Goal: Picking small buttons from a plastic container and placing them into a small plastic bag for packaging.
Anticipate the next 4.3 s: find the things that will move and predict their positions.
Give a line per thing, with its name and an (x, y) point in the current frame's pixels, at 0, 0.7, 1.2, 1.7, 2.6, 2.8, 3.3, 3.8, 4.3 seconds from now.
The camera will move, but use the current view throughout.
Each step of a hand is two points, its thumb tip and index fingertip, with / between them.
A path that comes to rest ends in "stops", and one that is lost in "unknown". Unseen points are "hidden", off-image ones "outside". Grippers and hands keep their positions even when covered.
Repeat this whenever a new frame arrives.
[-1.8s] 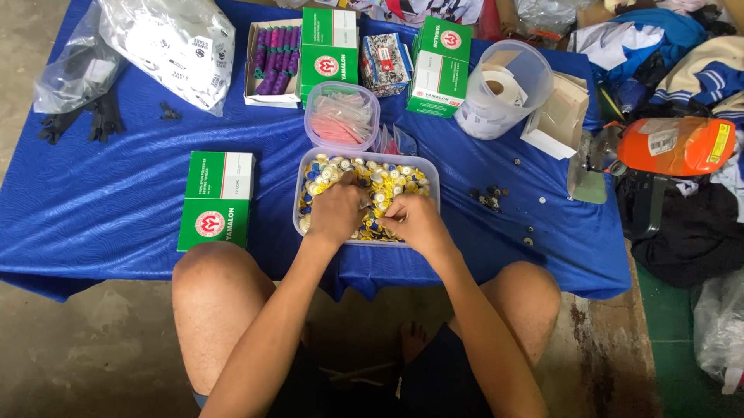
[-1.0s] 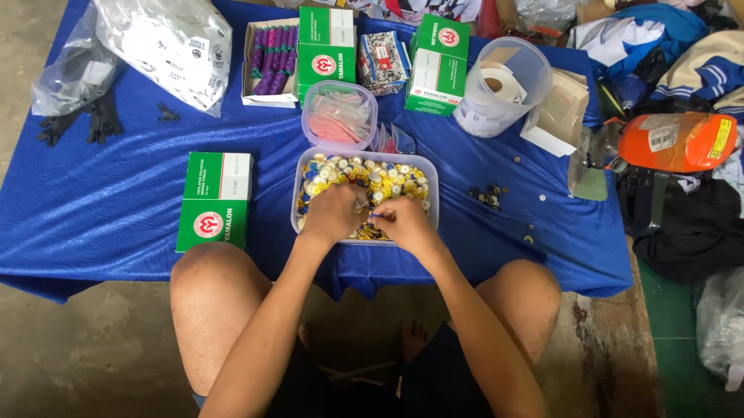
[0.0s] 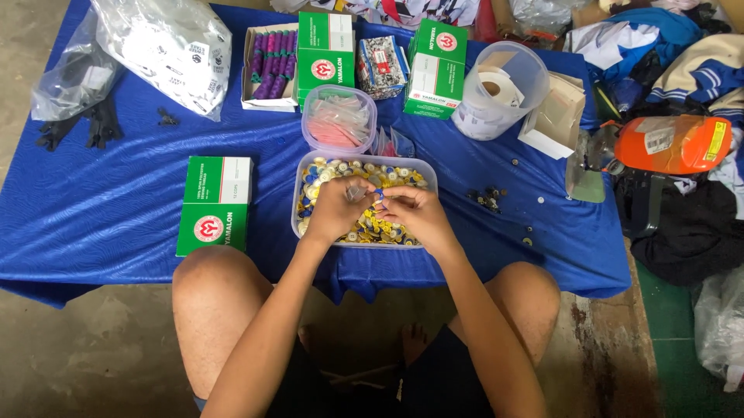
small clear plastic bag: (356, 194) (361, 191) (366, 200) (369, 202) (369, 208) (366, 206) (365, 205) (360, 198) (361, 198)
small white button: hidden hidden hidden hidden hidden hidden hidden (390, 203) (396, 186)
left hand: (374, 194)/(376, 187) (379, 191)/(387, 172) (388, 204)/(389, 181) (389, 212)/(387, 196) (369, 215)/(372, 209) (368, 211)/(373, 204) (362, 211)/(372, 199) (369, 202)/(374, 194) (380, 202)/(376, 175)
right hand: (383, 204)/(381, 192) (390, 192)/(388, 183) (380, 201)/(368, 191) (380, 197)/(370, 186) (384, 220)/(387, 210) (386, 210)/(387, 203) (390, 201)/(385, 197) (390, 204)/(386, 196) (397, 187)/(393, 179)

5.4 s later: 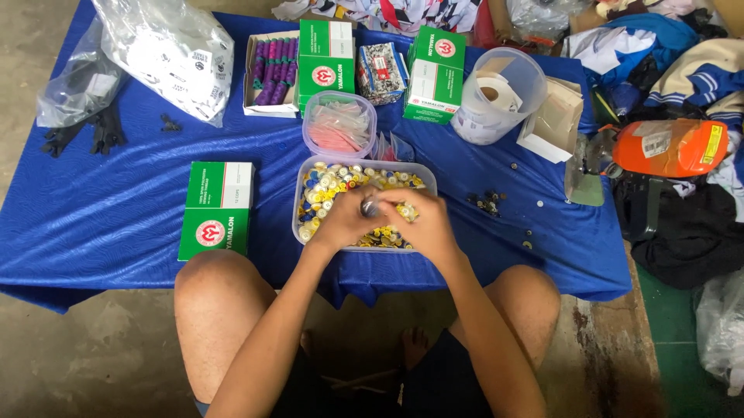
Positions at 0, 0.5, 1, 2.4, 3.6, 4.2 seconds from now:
small clear plastic bag: (370, 208) (363, 209) (356, 203) (351, 193) (356, 192) (359, 189)
left hand: (394, 218)/(387, 204) (368, 231)/(367, 209) (354, 211)/(357, 199) (361, 204)/(357, 196) (379, 195)/(372, 209) (391, 189)/(384, 195)
right hand: (377, 203)/(374, 191) (385, 228)/(378, 226) (376, 237)/(374, 228) (380, 217)/(374, 212) (378, 206)/(380, 197) (376, 204)/(378, 197)

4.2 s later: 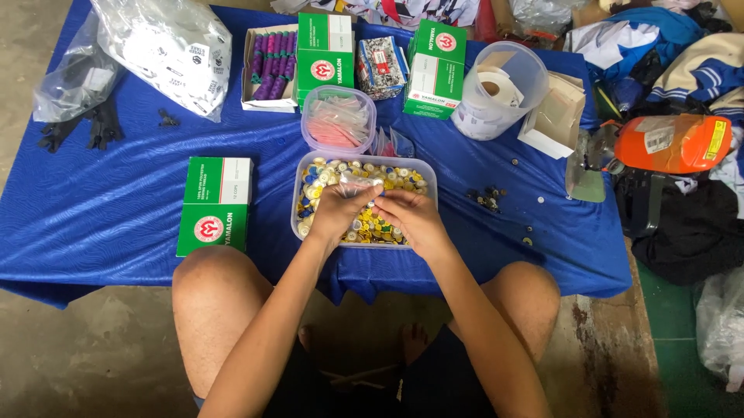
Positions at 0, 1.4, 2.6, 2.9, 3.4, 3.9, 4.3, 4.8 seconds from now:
small clear plastic bag: (358, 186) (345, 191) (354, 201) (363, 205) (362, 206) (349, 201) stops
left hand: (390, 185)/(383, 192) (354, 201)/(356, 193) (360, 207)/(368, 196) (365, 212)/(373, 199) (360, 215)/(370, 205) (342, 206)/(348, 198) (346, 202)/(360, 189) (342, 208)/(352, 198)
right hand: (375, 200)/(377, 194) (375, 207)/(361, 197) (385, 209)/(376, 197) (394, 210)/(384, 198) (397, 213)/(388, 206) (403, 183)/(396, 177) (398, 185)/(396, 180) (394, 190)/(394, 187)

